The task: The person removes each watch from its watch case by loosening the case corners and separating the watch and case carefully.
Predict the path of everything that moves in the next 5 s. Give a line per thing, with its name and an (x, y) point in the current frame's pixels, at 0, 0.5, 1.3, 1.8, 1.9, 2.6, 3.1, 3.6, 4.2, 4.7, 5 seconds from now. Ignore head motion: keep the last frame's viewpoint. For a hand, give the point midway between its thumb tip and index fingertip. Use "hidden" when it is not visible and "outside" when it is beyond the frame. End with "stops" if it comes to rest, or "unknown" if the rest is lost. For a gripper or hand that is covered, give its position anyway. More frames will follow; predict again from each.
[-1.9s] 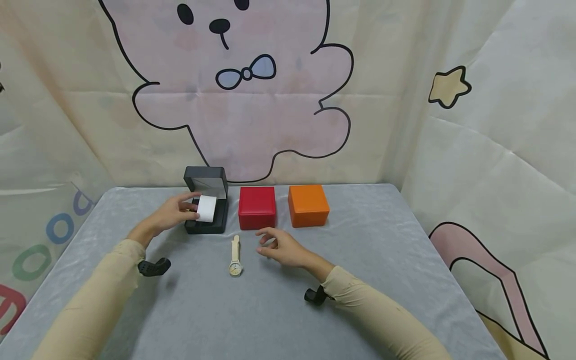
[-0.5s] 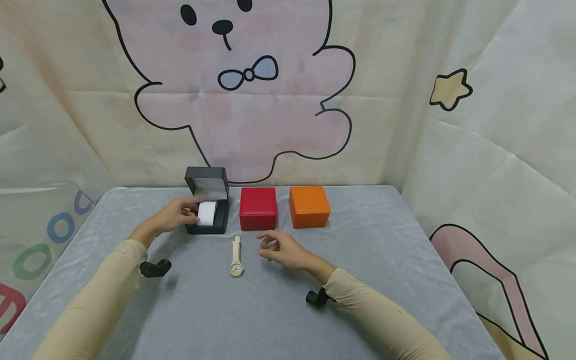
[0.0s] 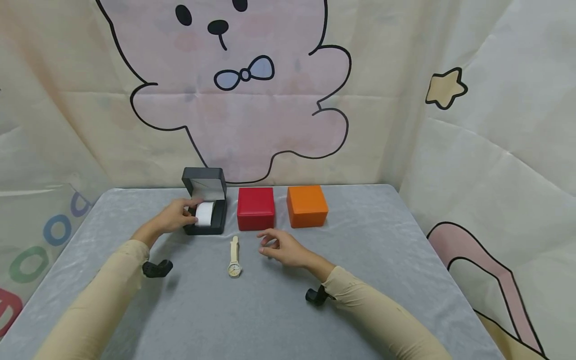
left hand: (203, 211) (204, 210) (204, 203) (221, 197) (224, 197) (243, 201) (249, 202) stops
right hand: (261, 246) (264, 241) (273, 232) (275, 229) (274, 228) (278, 220) (277, 218) stops

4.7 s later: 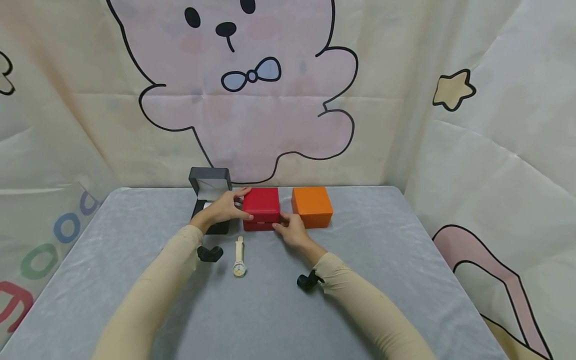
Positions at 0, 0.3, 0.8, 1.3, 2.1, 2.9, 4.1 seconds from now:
left hand: (255, 201) (255, 200) (255, 197) (255, 195) (254, 187) (252, 175) (246, 184)

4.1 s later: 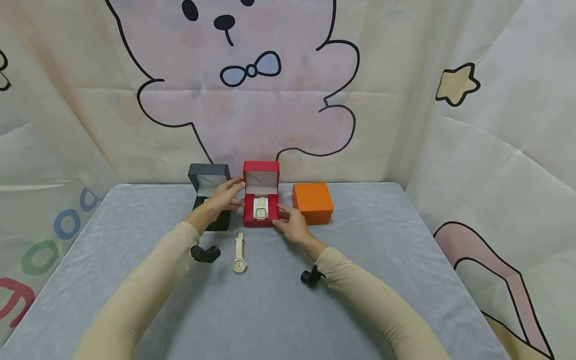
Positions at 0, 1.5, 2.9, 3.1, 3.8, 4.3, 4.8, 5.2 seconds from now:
left hand: (246, 181) (260, 204) (261, 208) (261, 206) (262, 205) stops

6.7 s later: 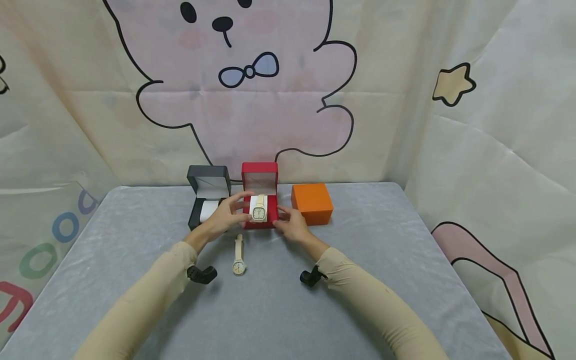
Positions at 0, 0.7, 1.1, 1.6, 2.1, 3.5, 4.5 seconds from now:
white watch cushion: (257, 207) (255, 212) (259, 217) (262, 219) (265, 226) stops
cream square-faced watch: (258, 212) (256, 217) (260, 222) (263, 223) (267, 231) (273, 231) (274, 232)
left hand: (257, 205) (254, 211) (258, 214) (261, 217) (265, 225) (270, 225) (270, 225)
right hand: (278, 214) (283, 210) (283, 210) (273, 218) (268, 225) stops

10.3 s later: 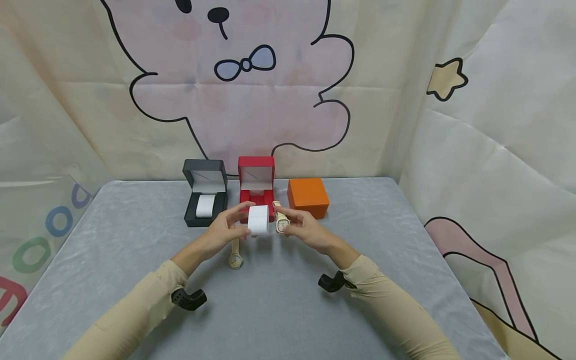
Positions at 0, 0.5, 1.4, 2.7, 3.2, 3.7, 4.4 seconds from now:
white watch cushion: (258, 220) (258, 220) (259, 214) (257, 203) stops
cream square-faced watch: (282, 223) (282, 224) (283, 226) (285, 237) (285, 243) (288, 247) (290, 251)
left hand: (257, 217) (256, 217) (256, 211) (254, 199) stops
right hand: (281, 218) (283, 219) (284, 223) (287, 235) (288, 240) (290, 244) (293, 247)

